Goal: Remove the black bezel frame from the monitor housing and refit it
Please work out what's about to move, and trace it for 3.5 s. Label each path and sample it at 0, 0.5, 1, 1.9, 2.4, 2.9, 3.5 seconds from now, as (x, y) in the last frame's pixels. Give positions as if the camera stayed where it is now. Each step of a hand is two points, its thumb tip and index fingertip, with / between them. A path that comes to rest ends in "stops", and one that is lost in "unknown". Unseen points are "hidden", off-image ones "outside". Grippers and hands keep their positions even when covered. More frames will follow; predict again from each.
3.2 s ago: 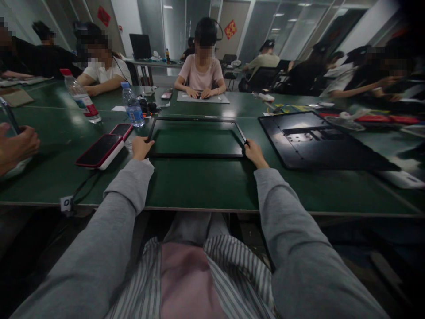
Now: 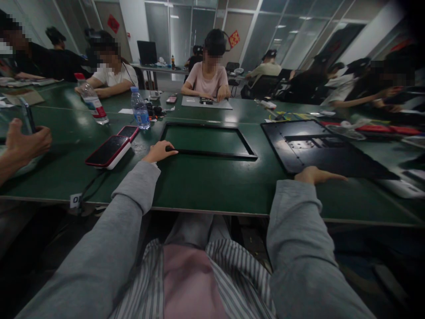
black bezel frame: (205, 141) (212, 125) (224, 110) (203, 134) (201, 136) (202, 137) (212, 137)
black monitor housing: hidden hidden (217, 135) (203, 136) (201, 136) (202, 136) (212, 137)
left hand: (192, 152)/(186, 151) (189, 142)/(185, 143) (190, 137)/(184, 137) (183, 154)/(178, 151) (168, 136)/(162, 135) (167, 138)/(166, 139) (165, 137)/(165, 137)

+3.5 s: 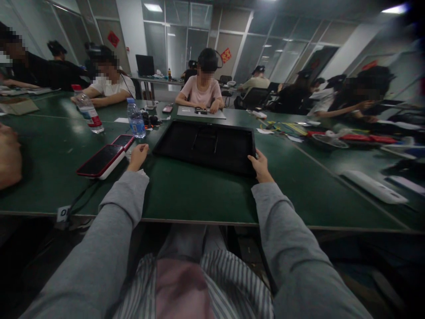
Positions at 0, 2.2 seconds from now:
black bezel frame: (207, 146) (228, 119)
black monitor housing: (207, 146) (309, 157)
left hand: (159, 146)/(160, 146) (163, 145)/(154, 138)
right hand: (260, 156)/(265, 149) (278, 148)/(294, 137)

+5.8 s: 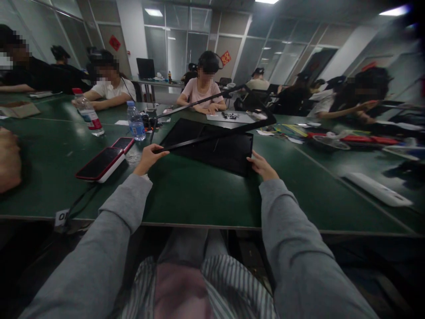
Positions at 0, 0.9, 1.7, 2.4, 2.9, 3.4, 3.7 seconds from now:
black bezel frame: (211, 121) (204, 144) (199, 147) (200, 147) (200, 147) (197, 147) (196, 147)
black monitor housing: (211, 145) (203, 147) (199, 148) (200, 148) (200, 148) (197, 148) (196, 148)
left hand: (182, 153)/(175, 151) (183, 159)/(179, 156) (166, 153)/(161, 154) (164, 154)/(164, 150) (165, 153)/(164, 150) (164, 153)/(159, 151) (164, 148)/(160, 140)

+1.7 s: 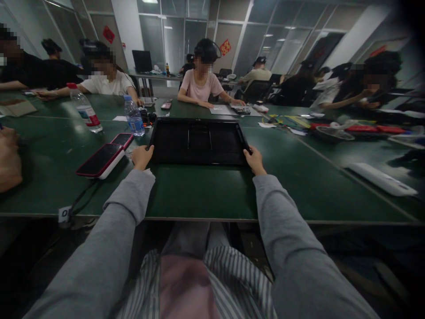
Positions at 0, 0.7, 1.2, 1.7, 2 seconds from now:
left hand: (165, 148)/(161, 149) (164, 149)/(164, 145) (165, 148)/(164, 145) (164, 148)/(159, 146) (164, 142)/(159, 135)
right hand: (255, 148)/(257, 146) (256, 149)/(259, 146) (256, 149)/(260, 147) (252, 150)/(256, 145) (252, 148)/(262, 138)

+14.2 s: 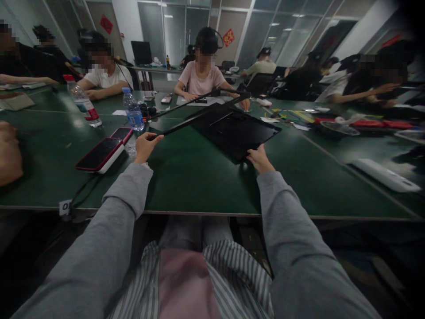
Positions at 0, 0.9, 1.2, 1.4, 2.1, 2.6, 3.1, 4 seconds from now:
black bezel frame: (196, 110) (205, 126) (204, 129) (203, 130) (203, 133) stops
left hand: (174, 137)/(169, 137) (183, 143)/(177, 140) (185, 147)/(180, 144) (183, 147)/(179, 144) (184, 144)/(179, 146) (168, 142)/(168, 142) (168, 140)/(168, 139) (166, 144)/(166, 141)

